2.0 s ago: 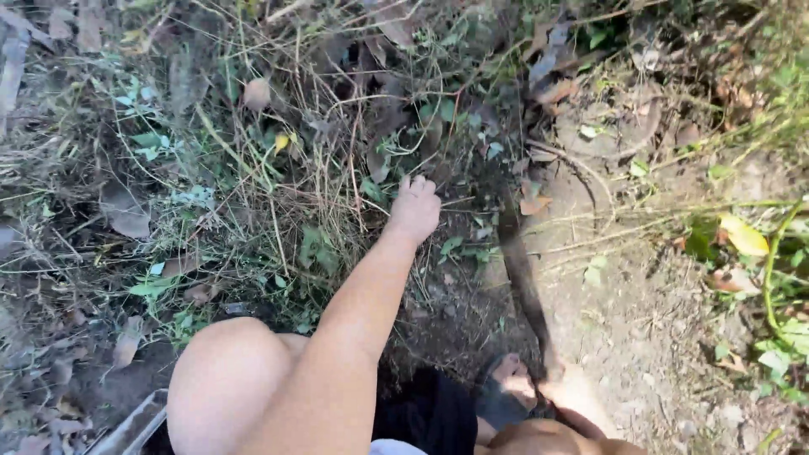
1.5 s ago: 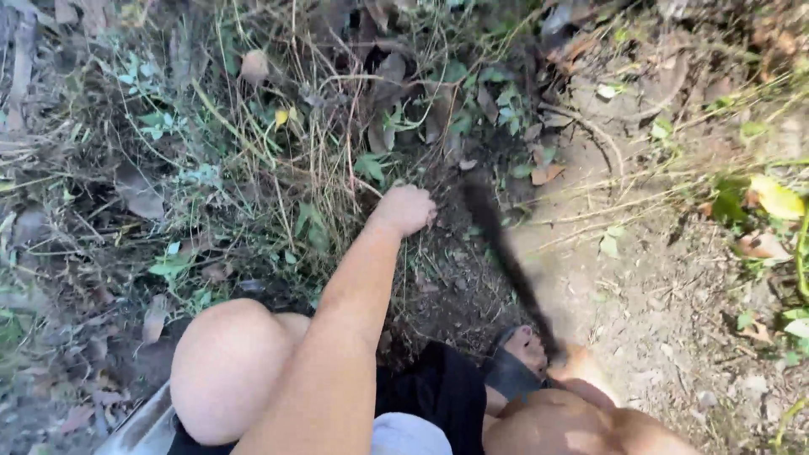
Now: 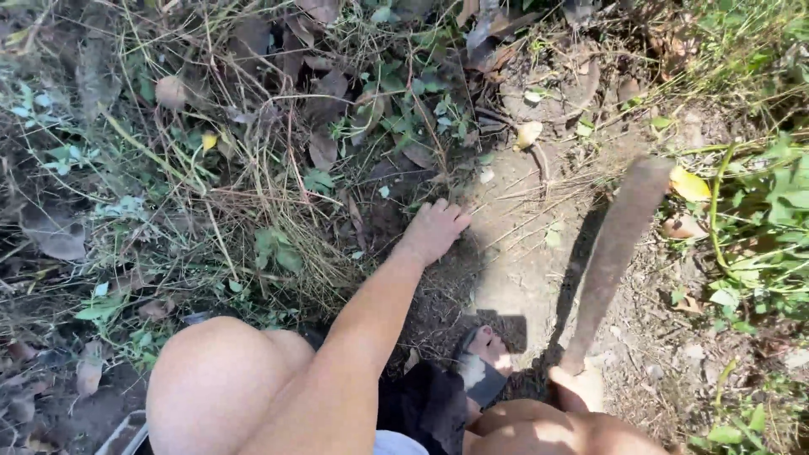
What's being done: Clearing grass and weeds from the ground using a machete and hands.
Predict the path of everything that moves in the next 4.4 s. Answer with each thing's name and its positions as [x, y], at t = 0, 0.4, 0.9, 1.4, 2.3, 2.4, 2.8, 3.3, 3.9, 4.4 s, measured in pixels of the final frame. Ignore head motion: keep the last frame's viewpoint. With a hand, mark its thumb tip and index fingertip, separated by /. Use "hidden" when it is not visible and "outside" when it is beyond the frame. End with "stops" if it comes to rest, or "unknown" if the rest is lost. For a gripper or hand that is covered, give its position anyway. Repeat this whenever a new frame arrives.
machete: [609, 272] [560, 263] [528, 239] [524, 175] [536, 200] [530, 219] [478, 236] [553, 204] [561, 189] [586, 171]
curved stick: [518, 130] [518, 130] [518, 130] [518, 130] [522, 122] [502, 133] [428, 155] [395, 176] stops
left hand: [443, 225]/[463, 210] [462, 166]/[436, 131] [480, 222]/[474, 177] [374, 140]/[340, 104] [444, 205]/[436, 160] [435, 212]/[424, 169] [422, 227]/[416, 189] stops
right hand: [551, 376]/[555, 362] [523, 362]/[529, 338] [518, 337]/[521, 328] [505, 255]/[511, 250] [510, 289]/[513, 281] [517, 302]/[521, 294] [477, 291]/[476, 281] [513, 280]/[516, 276] [527, 278]/[531, 275] [537, 282]/[542, 275]

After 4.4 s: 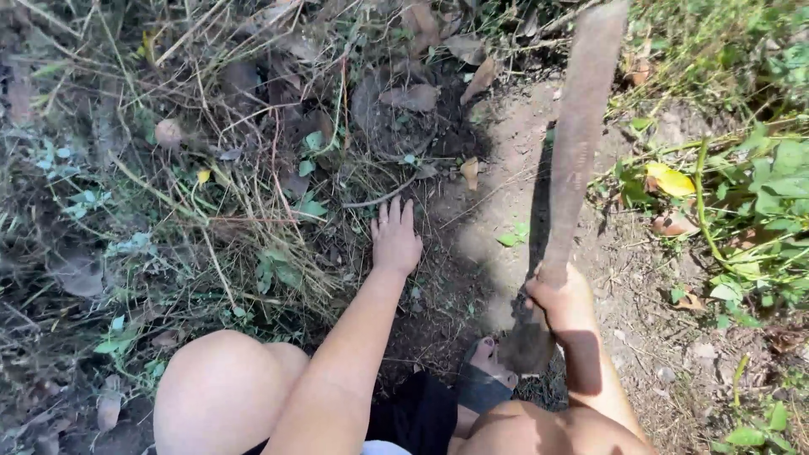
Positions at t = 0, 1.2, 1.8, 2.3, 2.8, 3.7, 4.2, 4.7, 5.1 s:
machete: [573, 171] [511, 222] [567, 223] [524, 208] [552, 237] [589, 191] [514, 230] [463, 262] [442, 122]
pile of cut weeds and dry stems: [215, 171] [215, 171] [215, 171] [215, 171] [215, 171] [215, 171] [215, 171] [209, 126] [102, 104]
left hand: [419, 237]/[412, 200] [419, 232]/[413, 194] [416, 235]/[409, 195] [424, 220]/[414, 185] [503, 120]/[519, 100] [461, 183]/[439, 178] [405, 239]/[403, 231] [361, 187]/[372, 156] [204, 173]/[205, 152]
right hand: [532, 283]/[537, 276] [509, 309]/[516, 288] [546, 312]/[546, 308] [510, 291]/[511, 294] [529, 320]/[525, 314] [543, 302]/[552, 298] [528, 319]/[528, 299] [501, 340]/[498, 325] [503, 227]/[508, 202]

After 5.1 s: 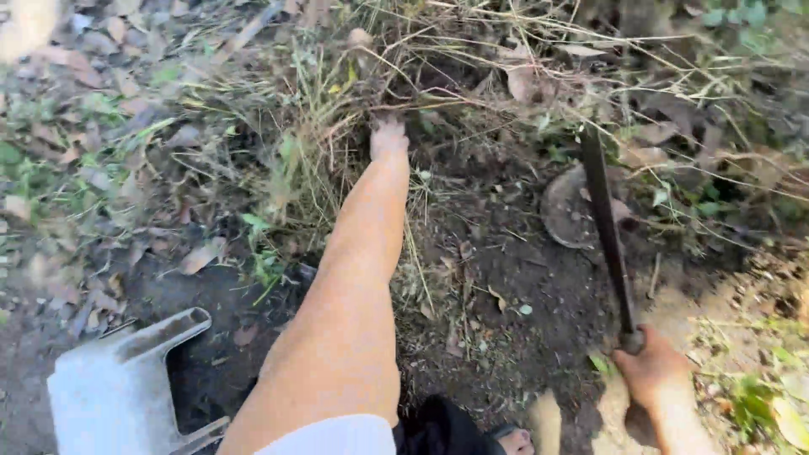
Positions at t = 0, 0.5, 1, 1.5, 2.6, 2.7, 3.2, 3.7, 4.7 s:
machete: [611, 240] [511, 188] [565, 241] [542, 185] [577, 186] [591, 198] [536, 204] [646, 21] [673, 316]
pile of cut weeds and dry stems: [392, 76] [322, 73] [365, 96] [339, 63] [298, 72] [308, 67] [356, 81] [365, 75] [395, 101]
left hand: [386, 152]/[395, 137] [367, 125]/[365, 120] [500, 183]/[502, 187] [403, 133]/[412, 114] [409, 101]/[398, 3] [389, 125]/[367, 35] [386, 165]/[388, 102] [460, 164]/[464, 146] [588, 300]/[600, 278]
right hand: [613, 356]/[625, 337] [473, 271]/[479, 261] [472, 299]/[488, 299] [469, 283]/[481, 281] [485, 237]/[502, 243] [506, 228]/[524, 232] [481, 276]/[488, 267] [611, 181]/[644, 153] [634, 387]/[647, 384]

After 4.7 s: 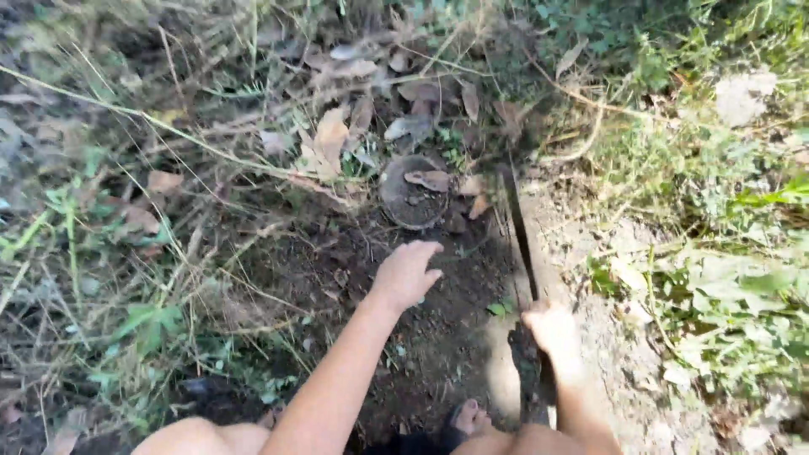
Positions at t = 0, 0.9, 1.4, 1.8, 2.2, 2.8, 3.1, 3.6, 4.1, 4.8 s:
machete: [523, 246] [732, 213] [701, 201] [577, 239] [529, 294] [532, 287] [527, 290] [540, 296] [601, 289] [636, 296]
yellow leaf: hidden hidden hidden [632, 276] [632, 276] [632, 276] [632, 276] [632, 276] [632, 276] [587, 237]
left hand: [442, 275]/[444, 250] [463, 282]/[465, 258] [454, 288]/[456, 274] [458, 283]/[456, 280] stops
right hand: [525, 320]/[536, 310] [582, 283]/[596, 282] [570, 269]/[591, 270] [540, 313]/[553, 311] [521, 344]/[528, 342] [523, 339]/[532, 331] [515, 358]/[519, 356] [534, 350]/[540, 343] [540, 356]/[560, 355] [562, 375]/[570, 374]

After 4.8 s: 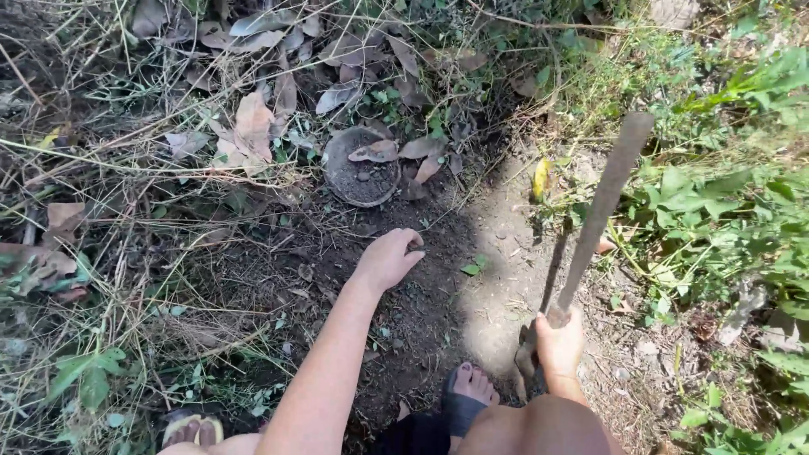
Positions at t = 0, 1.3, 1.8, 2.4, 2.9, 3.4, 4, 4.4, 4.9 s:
machete: [597, 227] [659, 139] [671, 164] [529, 190] [517, 219] [467, 221] [476, 217] stops
yellow leaf: [541, 178] [469, 217] stops
left hand: [423, 252]/[420, 245] [423, 254]/[423, 243] [418, 260]/[416, 252] [418, 266]/[415, 241] [406, 278]/[401, 251] [397, 272]/[388, 248] stops
right hand: [539, 319]/[547, 317] [556, 275]/[578, 267] [568, 244]/[582, 243] [518, 290]/[524, 281] [513, 313]/[524, 302] [495, 305]/[502, 293] [496, 300]/[504, 282] stops

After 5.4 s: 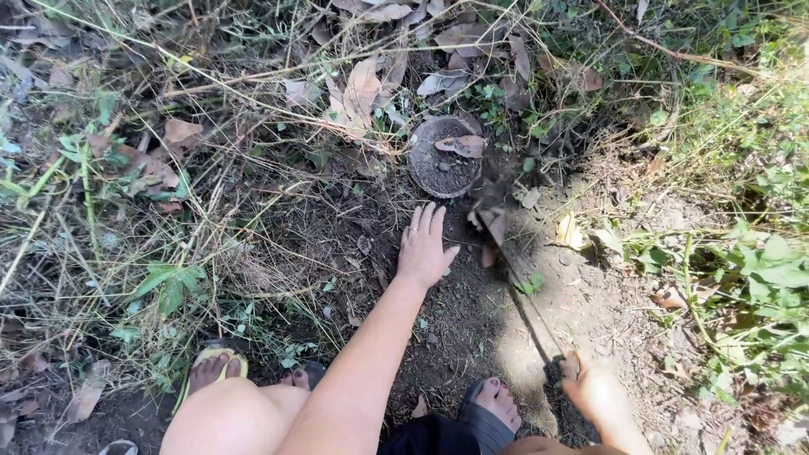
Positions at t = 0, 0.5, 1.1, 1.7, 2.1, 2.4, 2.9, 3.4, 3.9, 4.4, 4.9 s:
machete: [525, 297] [535, 280] [584, 318] [582, 298] [591, 311] [646, 292] [578, 251] [538, 259] [510, 307] [559, 311] [554, 308]
yellow leaf: [570, 231] [570, 231] [570, 231] [570, 231] [540, 240] [525, 255] [484, 229] [454, 234] [478, 207] [500, 181] [494, 199]
small brown dry leaf: [489, 253] [488, 244] [487, 234] hidden hidden hidden hidden hidden hidden hidden hidden
grey-brown dry leaf: [489, 221] hidden hidden hidden hidden [512, 242] [463, 213] [445, 214] [470, 198] [487, 165] [436, 161]
left hand: [457, 250]/[442, 210] [490, 267]/[484, 223] [461, 248]/[474, 232] [501, 248]/[499, 210] [512, 276]/[519, 242] [496, 269]/[508, 249] [464, 240]/[472, 224] [443, 238]/[451, 227] [460, 220]/[471, 205] [491, 191]/[484, 182] [439, 170]/[436, 169]
right hand: [567, 381]/[569, 366] [549, 377]/[548, 368] [567, 410]/[573, 400] [581, 388]/[585, 387] [572, 390]/[578, 380] [586, 382]/[594, 373] [568, 357]/[578, 344] [554, 354]/[563, 329] [559, 398]/[568, 381] [558, 402]/[565, 392] [557, 402]/[562, 392]

